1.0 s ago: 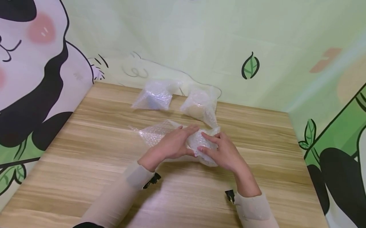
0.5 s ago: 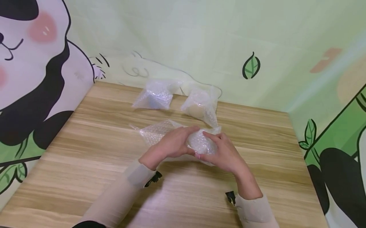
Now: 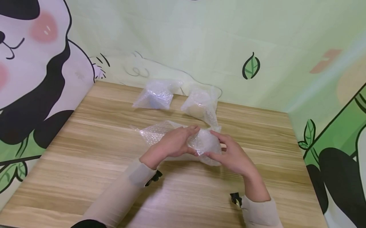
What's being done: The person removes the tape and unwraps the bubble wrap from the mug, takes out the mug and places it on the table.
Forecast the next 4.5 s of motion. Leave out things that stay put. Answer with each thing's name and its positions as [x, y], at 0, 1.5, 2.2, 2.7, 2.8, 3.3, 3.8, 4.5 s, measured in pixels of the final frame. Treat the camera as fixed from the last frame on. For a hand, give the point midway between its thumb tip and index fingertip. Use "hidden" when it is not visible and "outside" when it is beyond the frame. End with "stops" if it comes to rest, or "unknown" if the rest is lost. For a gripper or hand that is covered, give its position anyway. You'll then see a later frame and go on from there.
right hand: [204, 139] [233, 134] [241, 139] [245, 145] [246, 147] [246, 152] [243, 146] [225, 149]

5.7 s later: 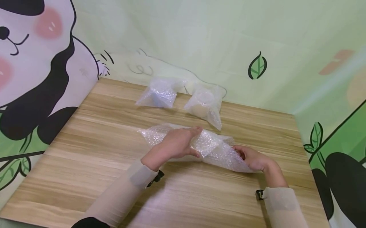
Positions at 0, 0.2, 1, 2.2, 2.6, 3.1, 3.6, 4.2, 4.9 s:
clear bubble wrap sheet: [205, 146] [205, 146] [203, 152] [202, 156] [201, 156] [200, 157] [197, 157] [196, 156] [197, 152]
left hand: [198, 140] [198, 140] [196, 146] [194, 150] [195, 149] [194, 142] [186, 132] [185, 128] [183, 123]
right hand: [230, 154] [230, 154] [229, 157] [220, 147] [209, 150] [209, 146] [211, 140] [215, 137] [218, 134]

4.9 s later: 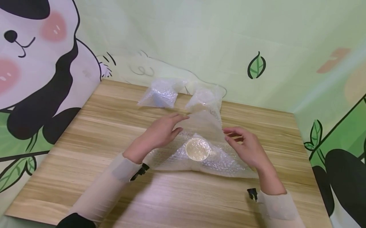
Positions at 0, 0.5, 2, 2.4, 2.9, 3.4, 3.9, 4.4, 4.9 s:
clear bubble wrap sheet: [198, 150] [197, 150] [197, 150] [197, 150] [197, 150] [197, 151] [197, 151] [198, 158] [197, 164]
left hand: [184, 123] [185, 132] [185, 137] [185, 138] [184, 138] [185, 138] [184, 138] [182, 135] [177, 155]
right hand: [219, 132] [211, 136] [206, 139] [207, 139] [207, 140] [206, 141] [206, 140] [214, 142] [219, 162]

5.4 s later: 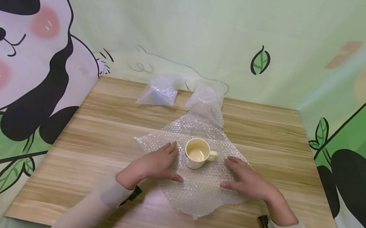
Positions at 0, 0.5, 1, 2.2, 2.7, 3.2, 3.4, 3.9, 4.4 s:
left hand: [179, 160] [181, 166] [181, 172] [180, 173] [180, 173] [179, 175] [178, 175] [176, 177] [176, 177]
right hand: [218, 167] [212, 174] [211, 179] [210, 180] [210, 180] [211, 179] [212, 178] [211, 167] [211, 160]

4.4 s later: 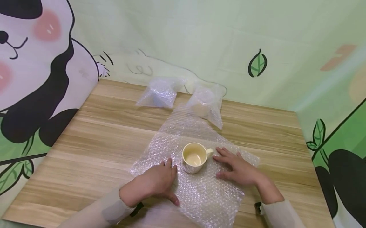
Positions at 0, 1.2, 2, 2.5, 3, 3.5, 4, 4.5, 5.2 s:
clear bubble wrap sheet: [194, 168] [194, 167] [195, 166] [196, 166] [197, 164] [198, 162] [198, 161] stops
left hand: [175, 178] [172, 147] [171, 149] [170, 152] [171, 153] [172, 151] [171, 148] [172, 138] [190, 146]
right hand: [210, 161] [211, 173] [212, 170] [214, 166] [215, 160] [215, 157] [215, 155] [217, 145] [205, 147]

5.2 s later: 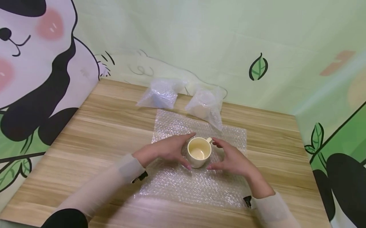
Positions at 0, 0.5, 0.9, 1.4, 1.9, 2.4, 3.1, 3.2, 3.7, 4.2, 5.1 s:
pale yellow mug: [199, 152] [199, 151] [199, 150] [204, 147] [214, 143] [223, 138] [232, 129] [234, 128] [239, 121] [244, 114] [244, 111]
left hand: [191, 147] [196, 151] [196, 152] [199, 149] [209, 143] [218, 137] [224, 129] [225, 128] [230, 122] [235, 116] [235, 111]
right hand: [205, 148] [197, 148] [196, 150] [200, 147] [208, 142] [217, 137] [226, 131] [227, 130] [230, 125] [235, 119] [238, 115]

